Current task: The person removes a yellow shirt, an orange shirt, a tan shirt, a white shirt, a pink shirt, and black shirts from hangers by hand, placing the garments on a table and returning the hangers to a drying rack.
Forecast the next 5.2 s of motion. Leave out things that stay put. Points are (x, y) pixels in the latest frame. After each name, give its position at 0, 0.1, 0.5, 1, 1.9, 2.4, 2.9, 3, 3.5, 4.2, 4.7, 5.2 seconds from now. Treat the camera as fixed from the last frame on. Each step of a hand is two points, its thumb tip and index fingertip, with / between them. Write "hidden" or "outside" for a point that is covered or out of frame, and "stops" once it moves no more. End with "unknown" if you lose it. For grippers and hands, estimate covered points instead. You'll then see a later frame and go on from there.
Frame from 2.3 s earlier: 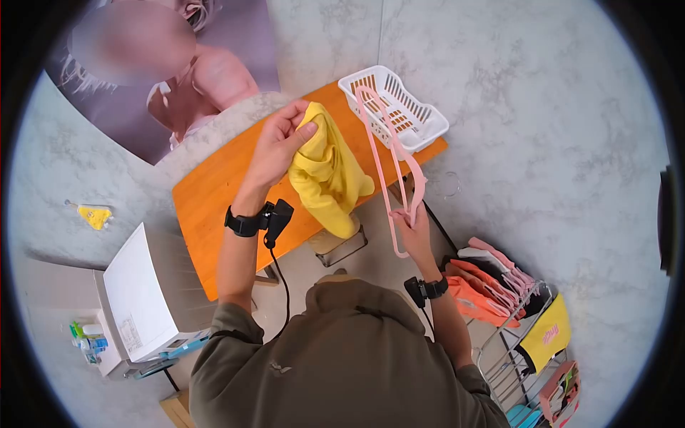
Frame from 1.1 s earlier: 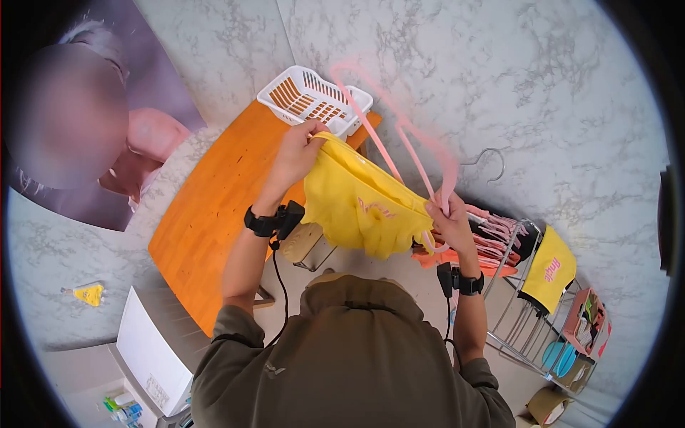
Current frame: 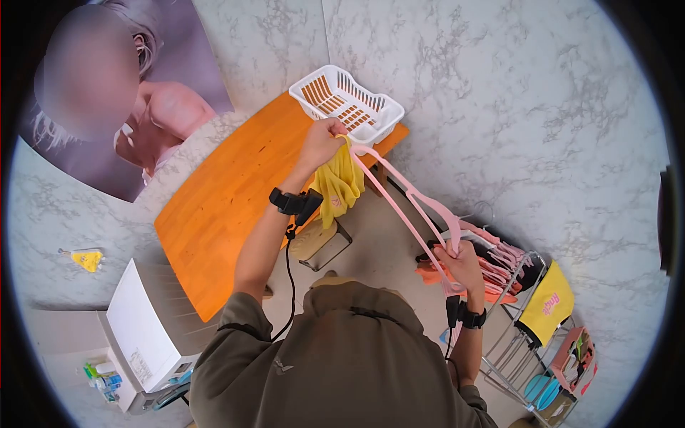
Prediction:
yellow shirt with pink lettering: (338, 182) (340, 188) (357, 206) (365, 215) (345, 212) (360, 216) (362, 247) (363, 250) (361, 237) (384, 211) (395, 208) (393, 217)
pink plastic hanger: (417, 212) (413, 213) (409, 220) (416, 229) (423, 235) (413, 233) (412, 241) (411, 242) (413, 198) (378, 137) (393, 158) (402, 167)
left hand: (345, 138)/(344, 136) (345, 140)/(345, 136) (369, 168)/(372, 160) (383, 184)/(386, 179) (347, 169)/(348, 165) (376, 193)/(381, 190) (387, 231)/(398, 227) (390, 237)/(399, 234) (376, 199)/(376, 195) (328, 169)/(337, 174) (352, 179)/(357, 182) (367, 188)/(365, 190)
right hand: (438, 250)/(456, 259) (434, 249)/(450, 258) (419, 244)/(432, 248) (425, 249)/(434, 249) (453, 266)/(463, 266) (427, 253)/(437, 254) (425, 254)/(433, 259) (425, 253)/(432, 259) (403, 234)/(407, 223) (438, 153)/(432, 155) (440, 142)/(437, 145) (454, 156)/(454, 159)

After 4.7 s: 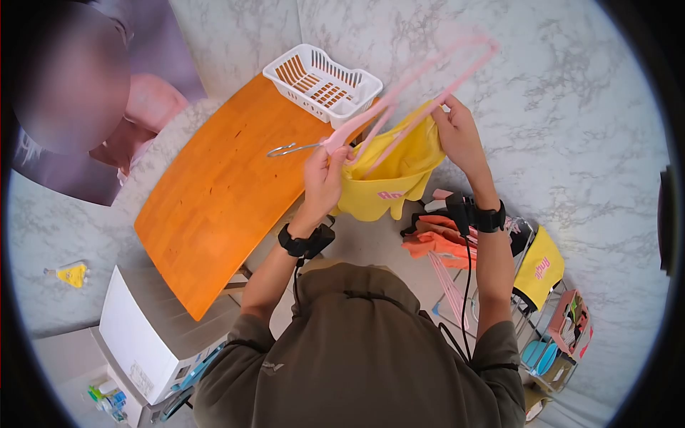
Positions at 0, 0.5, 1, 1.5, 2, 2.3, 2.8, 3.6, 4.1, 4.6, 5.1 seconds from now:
yellow shirt with pink lettering: (391, 174) (386, 186) (402, 173) (421, 173) (425, 176) (430, 180) (402, 187) (371, 196) (364, 201) (368, 194) (392, 197)
pink plastic hanger: (385, 123) (393, 134) (364, 108) (416, 135) (427, 160) (429, 180) (397, 156) (378, 179) (367, 172) (383, 168) (431, 175)
left hand: (343, 147)/(349, 151) (358, 157)/(355, 160) (344, 140)/(350, 139) (371, 153)/(375, 156) (392, 153)/(393, 154) (393, 172)/(401, 173) (354, 164)/(351, 162) (368, 182)/(364, 178) (360, 170)/(354, 170) (315, 162)/(315, 154) (293, 177)/(289, 175)
right hand: (432, 106)/(428, 110) (442, 122)/(441, 126) (422, 128)/(420, 134) (458, 117)/(451, 121) (456, 121)/(451, 128) (459, 126)/(453, 132) (469, 144)/(463, 142) (418, 171)/(418, 169) (407, 174)/(411, 169) (431, 182)/(434, 179) (471, 202)/(471, 195)

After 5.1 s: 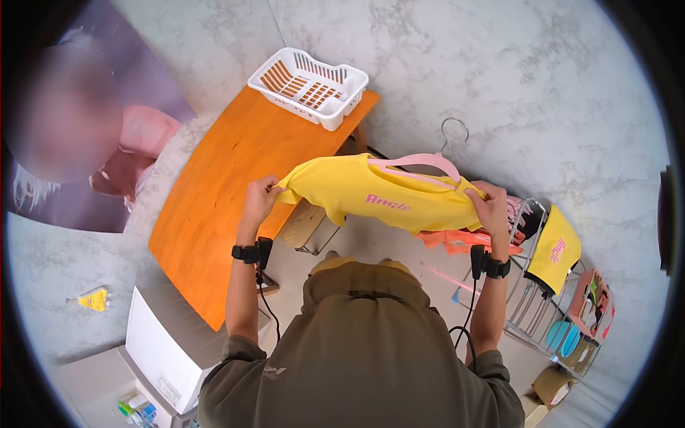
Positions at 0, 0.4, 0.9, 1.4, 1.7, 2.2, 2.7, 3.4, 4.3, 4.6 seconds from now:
yellow shirt with pink lettering: (380, 197) (416, 211) (445, 230) (441, 234) (453, 235) (447, 221) (441, 227) (432, 231) (421, 209) (425, 203)
pink plastic hanger: (420, 169) (430, 189) (440, 212) (432, 214) (443, 213) (446, 199) (442, 211) (443, 212) (433, 194) (443, 194)
left hand: (281, 188)/(278, 186) (365, 187)/(368, 173) (384, 203)/(384, 200) (382, 206)/(382, 205) (393, 204)/(394, 201) (393, 194)/(393, 191) (397, 198)/(397, 194) (394, 199)/(393, 195) (406, 175)/(398, 175) (420, 192)/(413, 193)
right hand: (466, 193)/(466, 185) (472, 211)/(472, 205) (494, 241)/(498, 230) (488, 258)/(489, 255) (501, 262)/(502, 259) (480, 266)/(481, 262) (489, 253)/(490, 245) (502, 253)/(498, 240) (446, 210)/(444, 205) (449, 204)/(448, 196)

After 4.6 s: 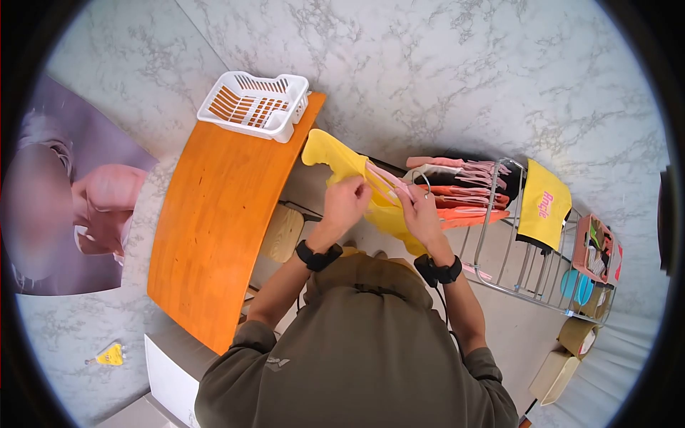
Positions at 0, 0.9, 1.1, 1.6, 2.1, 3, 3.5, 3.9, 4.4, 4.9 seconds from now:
yellow shirt with pink lettering: (375, 196) (390, 194) (382, 187) (366, 179) (365, 183) (360, 199) (403, 226) (459, 236) (467, 231) (458, 228)
pink plastic hanger: (391, 182) (415, 166) (399, 160) (367, 153) (361, 156) (380, 183) (429, 212) (477, 225) (478, 224) (472, 221)
pink plastic hanger: (475, 272) (475, 272) (475, 272) (475, 272) (475, 272) (458, 268) (460, 267) (460, 274) (476, 268) (473, 267)
left hand: (368, 185)/(362, 188) (331, 171)/(328, 173) (314, 171)/(311, 176) (285, 173)/(283, 179) (275, 179)/(274, 186) (304, 187)/(300, 192) (354, 205)/(348, 205) (433, 218)/(428, 216) (431, 222)/(432, 220) (409, 225)/(409, 224)
right hand: (399, 191)/(398, 182) (449, 172)/(456, 165) (455, 183)/(467, 174) (455, 172)/(452, 166) (464, 161)/(458, 163) (441, 250)/(443, 239) (435, 272)/(433, 274) (435, 270)/(432, 272) (441, 267)/(440, 261) (465, 284)/(465, 281)

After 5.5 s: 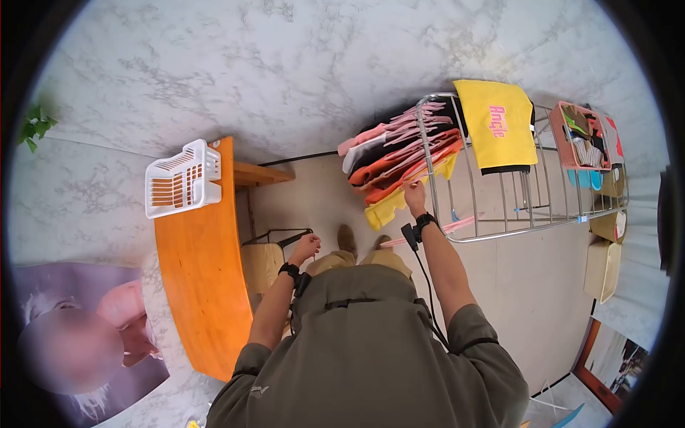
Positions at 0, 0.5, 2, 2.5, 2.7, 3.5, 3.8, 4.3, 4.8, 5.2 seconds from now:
yellow shirt with pink lettering: (405, 195) (401, 197) (383, 201) (381, 206) (374, 210) (348, 237) (309, 233) (240, 229) (175, 276) (148, 327)
pink plastic hanger: (411, 180) (404, 193) (394, 194) (386, 200) (379, 203) (351, 229) (335, 268) (283, 274) (320, 221) (263, 271)
left hand: (320, 240)/(320, 242) (353, 222)/(357, 212) (349, 232)/(350, 227) (339, 242)/(342, 238) (334, 246)/(340, 241) (308, 270)/(307, 265) (250, 253)/(250, 253) (173, 266)/(173, 263) (110, 315)/(108, 310) (96, 357)/(92, 353)
right hand: (403, 183)/(410, 182) (397, 198)/(397, 196) (382, 195)/(381, 196) (380, 198)/(380, 197) (382, 195)/(382, 194) (374, 196)/(369, 199) (352, 204)/(342, 208) (320, 209)/(297, 225) (351, 198)/(341, 187) (284, 219)/(286, 228)

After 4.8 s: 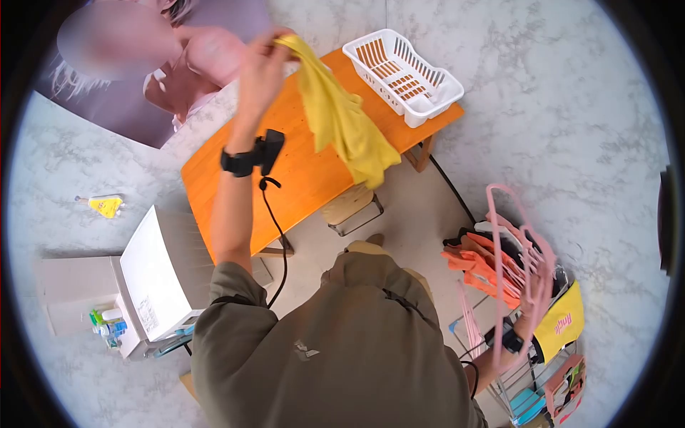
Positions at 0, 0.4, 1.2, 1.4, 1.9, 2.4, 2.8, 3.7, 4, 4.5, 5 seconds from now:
yellow shirt with pink lettering: (342, 118) (243, 104) (281, 161) stops
pink plastic hanger: (522, 273) (478, 252) (517, 288) (530, 312) (512, 309) (506, 316) (502, 320) (529, 293) (529, 293) (529, 293) (496, 306)
orange shirt: (479, 275) (479, 275) (479, 275) (479, 275) (479, 275) (479, 275) (481, 281) (467, 238) (452, 228) (418, 224) (414, 235)
pink plastic hanger: hidden hidden (495, 276) (495, 276) (495, 276) (495, 276) (499, 283) (485, 232) (466, 225) (434, 221) (439, 237)
left hand: (288, 42)/(295, 38) (177, 35)/(179, 26) (415, 231)/(420, 222) (426, 240)/(429, 231) (447, 257)/(450, 252) (489, 276)/(497, 271) (488, 276)/(484, 273) (450, 214)/(446, 210) (434, 200)/(430, 197) (399, 195)/(394, 193) (415, 218)/(408, 214)
right hand: (533, 281)/(534, 268) (500, 237)/(493, 242) (500, 287)/(498, 283) (505, 295)/(502, 291) (498, 300)/(496, 298) (485, 304)/(482, 302) (478, 309)/(474, 307) (491, 240)/(503, 239) (485, 231)/(499, 229) (485, 249)/(493, 245) (483, 310)/(488, 303)

